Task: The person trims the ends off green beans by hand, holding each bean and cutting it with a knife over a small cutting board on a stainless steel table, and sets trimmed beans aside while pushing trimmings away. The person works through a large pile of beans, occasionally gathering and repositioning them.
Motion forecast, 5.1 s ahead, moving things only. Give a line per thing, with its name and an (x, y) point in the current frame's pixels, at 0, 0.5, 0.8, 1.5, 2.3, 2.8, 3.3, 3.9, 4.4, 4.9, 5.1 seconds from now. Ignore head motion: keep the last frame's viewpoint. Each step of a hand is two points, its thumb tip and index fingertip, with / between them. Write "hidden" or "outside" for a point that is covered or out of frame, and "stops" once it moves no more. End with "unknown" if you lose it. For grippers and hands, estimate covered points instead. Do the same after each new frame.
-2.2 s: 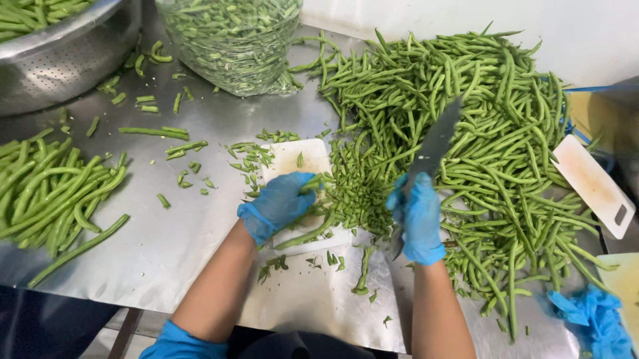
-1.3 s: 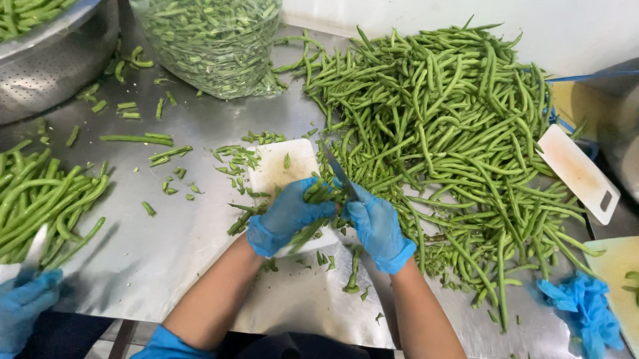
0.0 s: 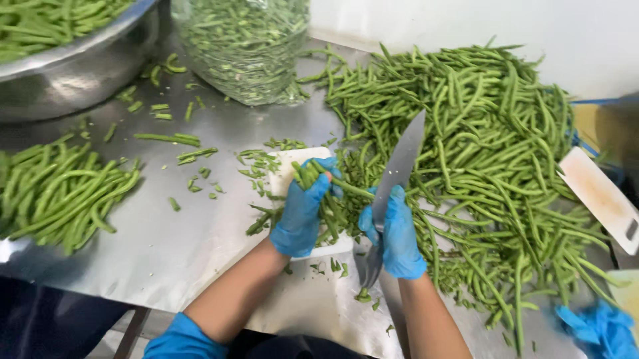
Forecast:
large steel kitchen knife: (389, 191) (375, 194) (373, 195) (421, 187) (383, 192) (382, 189) (423, 180) (367, 193) (428, 183) (438, 179) (401, 186)
bunch of green beans: (318, 184) (321, 192) (333, 217) (106, 191) (126, 214) stops
bunch of green beans: hidden hidden hidden hidden hidden (364, 212) (314, 172) (327, 195) (322, 189) (327, 194) (329, 190)
left hand: (330, 178)/(333, 169) (337, 186)/(344, 167) (352, 208)/(356, 210) (138, 211)/(110, 171) (325, 211)/(326, 212) (352, 215)/(358, 208) (312, 173)/(310, 167) (328, 189)/(340, 175) (321, 199)/(320, 191) (332, 202)/(332, 195) (343, 199)/(343, 198)
right hand: (399, 189)/(367, 201) (382, 194)/(357, 211) (381, 197)/(360, 222) (433, 178)/(406, 189) (389, 194)/(373, 187) (388, 192)/(367, 210) (431, 182)/(410, 171) (369, 200)/(352, 215) (436, 183)/(408, 188) (442, 180)/(424, 172) (399, 195)/(390, 178)

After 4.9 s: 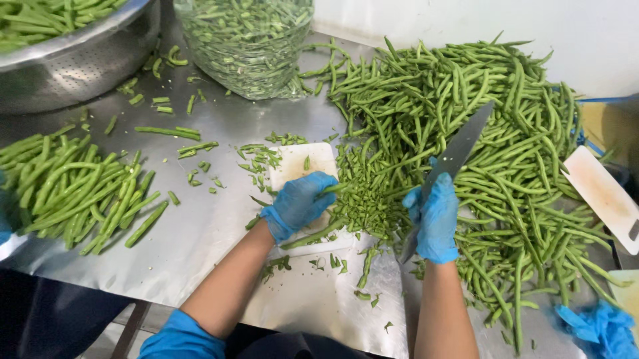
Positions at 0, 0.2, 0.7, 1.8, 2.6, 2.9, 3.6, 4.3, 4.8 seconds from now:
large steel kitchen knife: (440, 177) (402, 183) (382, 187) (356, 201) (413, 177) (446, 176) (365, 202) (379, 192) (394, 182)
bunch of green beans: (327, 189) (330, 186) (353, 204) (311, 181) (322, 201) (312, 212) (333, 202) (347, 205) (319, 177)
left hand: (333, 198)/(332, 191) (344, 195)/(344, 194) (359, 211)/(359, 202) (321, 174)/(320, 183) (337, 203)/(333, 198) (327, 230)/(321, 220) (350, 216)/(349, 221) (356, 212)/(361, 206) (329, 180)/(332, 173)
right hand: (444, 178)/(426, 169) (400, 192)/(391, 175) (384, 192)/(363, 208) (352, 205)/(351, 191) (409, 184)/(393, 189) (443, 177)/(433, 178) (363, 213)/(358, 195) (377, 198)/(369, 186) (398, 184)/(378, 185)

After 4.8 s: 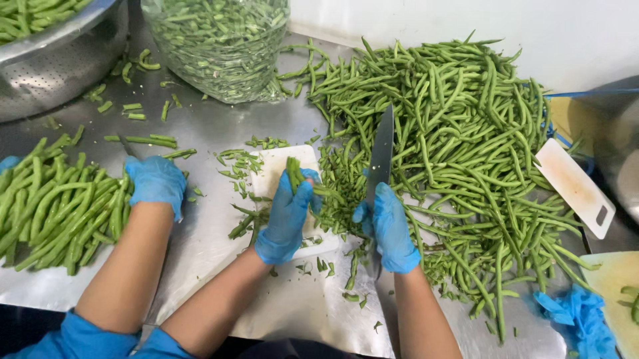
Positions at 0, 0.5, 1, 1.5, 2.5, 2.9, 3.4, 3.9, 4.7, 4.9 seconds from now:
large steel kitchen knife: (377, 182) (371, 188) (372, 188) (386, 186) (382, 188) (378, 193) (393, 182) (381, 183) (370, 187) (373, 185)
bunch of green beans: (303, 182) (325, 199) (317, 200) (85, 157) hidden hidden hidden hidden hidden hidden
few green beans: hidden hidden hidden hidden (287, 181) (367, 190) (348, 187) (346, 198) stops
left hand: (312, 184)/(315, 176) (328, 203)/(331, 196) (327, 208)/(327, 210) (112, 167)/(89, 158) (302, 204)/(303, 198) (356, 219)/(359, 190) (334, 202)/(333, 189) (339, 209)/(340, 196) (336, 209)/(340, 195) (336, 207)/(345, 193)
right hand: (381, 185)/(361, 186) (378, 182)/(349, 196) (379, 189)/(353, 203) (390, 178)/(372, 187) (364, 201)/(360, 188) (356, 197)/(351, 201) (392, 189)/(401, 162) (381, 188)/(367, 194) (376, 186)/(356, 205) (378, 185)/(357, 204)

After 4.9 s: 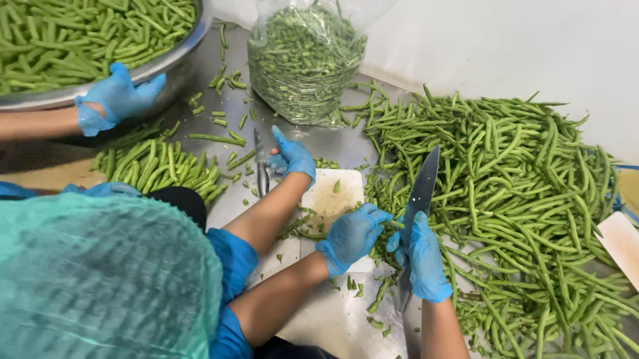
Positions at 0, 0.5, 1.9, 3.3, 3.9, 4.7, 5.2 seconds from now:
large steel kitchen knife: (416, 214) (416, 215) (418, 213) (474, 224) (529, 243) outside outside
large handful of untrimmed green beans: hidden hidden hidden hidden hidden (568, 327) (606, 329)
left hand: (379, 227)/(389, 216) (377, 225)/(386, 215) (383, 229)/(385, 221) (227, 163)/(214, 121) (449, 208)/(445, 191) outside/(624, 333) (615, 328)/outside
right hand: (422, 214)/(398, 229) (423, 215)/(400, 228) (422, 216)/(397, 225) (471, 218)/(460, 225) (560, 236)/(522, 215) outside outside

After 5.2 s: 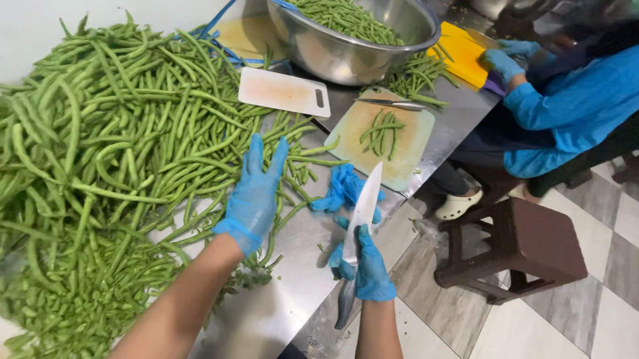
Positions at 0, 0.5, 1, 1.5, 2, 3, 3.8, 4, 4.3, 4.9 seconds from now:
large steel kitchen knife: (355, 237) (355, 233) (357, 233) (355, 233) (356, 236) (338, 244) (128, 275) (53, 297) outside outside
large handful of untrimmed green beans: (255, 204) (262, 183) (255, 172) (259, 174) (259, 170) outside outside outside outside outside
left hand: (261, 193)/(282, 146) (308, 207)/(280, 146) (286, 203)/(272, 143) (270, 187)/(268, 148) (267, 180)/(268, 144) outside/(53, 314) outside outside outside outside
right hand: (362, 225)/(335, 221) (362, 222)/(331, 220) (359, 223)/(336, 220) (357, 225)/(336, 220) (355, 229)/(337, 223) (328, 241)/(314, 239) (111, 310)/(125, 264) (37, 319)/(64, 297) outside outside

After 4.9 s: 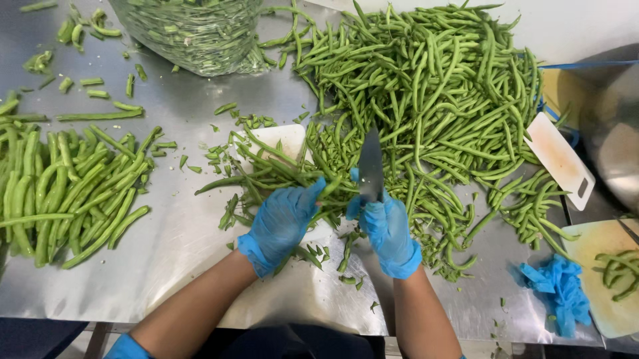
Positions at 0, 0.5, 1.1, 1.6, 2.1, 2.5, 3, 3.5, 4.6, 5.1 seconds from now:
large steel kitchen knife: (371, 191) (364, 188) (386, 174) (364, 181) (357, 190) (363, 184) (359, 186) (425, 164) (376, 187) (417, 170)
few green beans: (332, 187) (337, 206) (299, 188) (311, 203) (308, 200) (318, 210) (328, 214) (306, 194) hidden hidden
left hand: (318, 208)/(322, 180) (312, 215)/(331, 193) (296, 195)/(301, 181) (311, 210)/(322, 202) (315, 205)/(303, 199) (324, 218)/(313, 209) (323, 215)/(332, 200) (305, 199)/(307, 183) (316, 185)/(326, 169) (353, 148)/(351, 138)
right hand: (371, 199)/(357, 177) (365, 196)/(347, 202) (395, 179)/(374, 172) (367, 191)/(342, 200) (358, 200)/(346, 177) (367, 195)/(340, 204) (366, 196)/(335, 210) (425, 163)/(426, 148) (394, 175)/(368, 191) (463, 155)/(434, 153)

